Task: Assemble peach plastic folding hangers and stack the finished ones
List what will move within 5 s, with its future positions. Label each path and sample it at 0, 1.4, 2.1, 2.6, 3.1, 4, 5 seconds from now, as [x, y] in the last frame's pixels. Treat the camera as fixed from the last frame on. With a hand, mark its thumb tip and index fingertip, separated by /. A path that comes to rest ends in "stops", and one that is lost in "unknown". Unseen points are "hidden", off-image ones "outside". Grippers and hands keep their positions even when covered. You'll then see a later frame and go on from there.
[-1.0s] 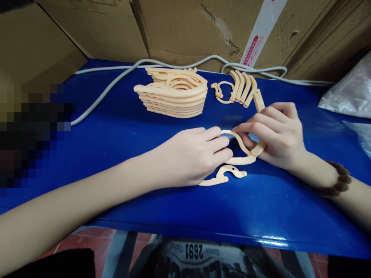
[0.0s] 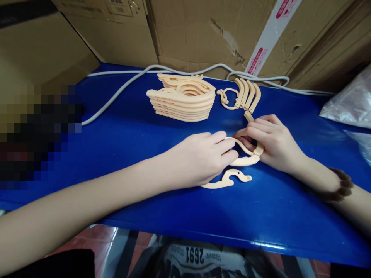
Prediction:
peach folding hanger body: [246, 157] [236, 165] [237, 164] [235, 168] [232, 170] [231, 168] [231, 165]
left hand: [225, 160]/[224, 158] [225, 151]/[211, 146] [219, 139]/[225, 131] [230, 149]/[221, 138] [219, 148]/[219, 138] [220, 145]/[217, 136] [220, 146]/[216, 142]
right hand: [242, 138]/[236, 138] [246, 177]/[241, 165] [242, 174]/[238, 160] [243, 179]/[237, 165] [237, 179]/[237, 168] [234, 178]/[233, 162] [233, 176]/[231, 158]

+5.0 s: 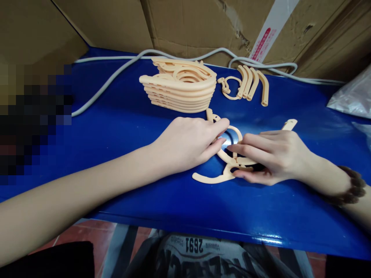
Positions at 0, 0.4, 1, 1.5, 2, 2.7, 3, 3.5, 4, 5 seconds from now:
peach folding hanger body: [233, 158] [235, 159] [237, 157] [236, 157] [236, 160] [225, 153] [240, 152] [234, 145] [233, 139] [237, 133]
peach plastic hanger hook: [226, 175] [226, 175] [226, 175] [226, 175] [226, 175] [226, 175] [226, 175] [226, 175] [248, 165] [297, 121]
left hand: [222, 138]/[217, 134] [224, 141]/[225, 140] [239, 157]/[231, 145] [237, 171]/[227, 156] [234, 173]/[220, 162] [257, 180]/[235, 141] [247, 177]/[240, 166] [237, 159]/[230, 160] [228, 151]/[223, 156] [237, 144]/[230, 144]
right hand: [234, 170]/[233, 151] [240, 164]/[245, 161] [241, 164]/[247, 159] [241, 166]/[243, 160] [259, 165]/[272, 152] [259, 175]/[254, 164] [254, 176]/[251, 166] [245, 169]/[248, 146] [267, 164]/[269, 161] [280, 132]/[268, 112]

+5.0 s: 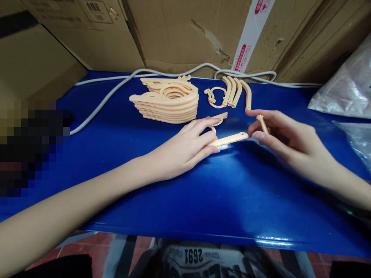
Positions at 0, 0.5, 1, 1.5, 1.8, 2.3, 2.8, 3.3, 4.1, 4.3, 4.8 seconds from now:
peach plastic hanger hook: [264, 126] [252, 136] [254, 138] [252, 140] [250, 144] [245, 143] stops
right hand: [255, 136]/[244, 118] [251, 137]/[243, 138] [243, 145]/[238, 143] [241, 148]/[239, 149] [241, 153]/[238, 152] [239, 152]/[235, 148] [237, 153]/[236, 146] [236, 154]/[234, 148] [238, 154]/[235, 149] [238, 153]/[236, 149] [237, 154]/[239, 150]

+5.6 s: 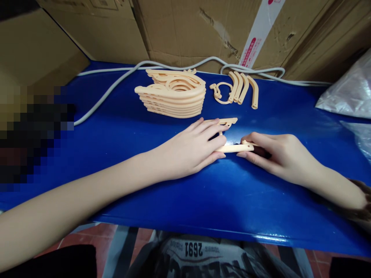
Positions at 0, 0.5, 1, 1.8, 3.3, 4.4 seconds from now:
peach folding hanger body: [226, 145] [225, 146] [226, 147] [226, 146] [227, 137] [228, 141]
peach plastic hanger hook: [253, 144] [252, 144] [251, 145] [252, 140] [260, 135] [259, 141]
left hand: [222, 155]/[221, 148] [222, 156]/[220, 150] [222, 156]/[220, 149] [223, 155]/[219, 151] [226, 147]/[224, 143] [225, 152]/[224, 147]
right hand: [243, 154]/[242, 148] [242, 155]/[241, 149] [242, 156]/[241, 148] [252, 141]/[246, 145] [257, 140]/[257, 147] [251, 145]/[262, 155]

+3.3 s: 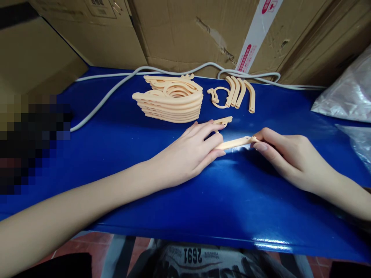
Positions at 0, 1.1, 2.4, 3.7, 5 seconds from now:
peach folding hanger body: [224, 142] [225, 145] [224, 147] [225, 154] [216, 157]
peach plastic hanger hook: [257, 140] [256, 145] [254, 149] [256, 163] [239, 145]
left hand: [223, 152]/[221, 147] [222, 157]/[221, 152] [222, 158]/[220, 154] [224, 163]/[219, 156] [216, 143]/[221, 134]
right hand: [253, 145]/[254, 151] [248, 150]/[259, 159] [248, 156]/[255, 159] [243, 164]/[257, 167] [235, 171]/[246, 161]

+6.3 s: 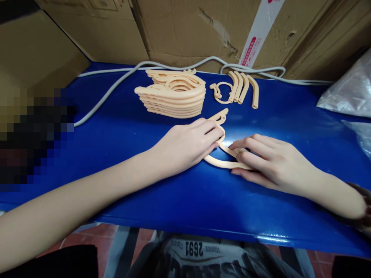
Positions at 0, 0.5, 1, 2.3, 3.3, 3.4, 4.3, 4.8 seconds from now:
peach folding hanger body: [218, 155] [218, 154] [218, 155] [221, 147] [229, 140] [229, 140] [226, 149] [231, 142]
peach plastic hanger hook: [231, 152] [230, 152] [230, 153] [237, 142] [240, 143] [241, 143] [225, 135] [217, 133]
left hand: [218, 143]/[220, 136] [220, 144]/[222, 138] [220, 145]/[223, 139] [213, 138]/[227, 138] [216, 144]/[233, 127] [219, 149]/[234, 127] [224, 169]/[232, 127] [227, 161]/[233, 118]
right hand: [236, 170]/[235, 160] [236, 170]/[233, 158] [235, 170]/[234, 160] [246, 159]/[239, 157] [241, 155]/[241, 141] [239, 158]/[240, 141] [253, 162]/[240, 157] [251, 143]/[248, 134]

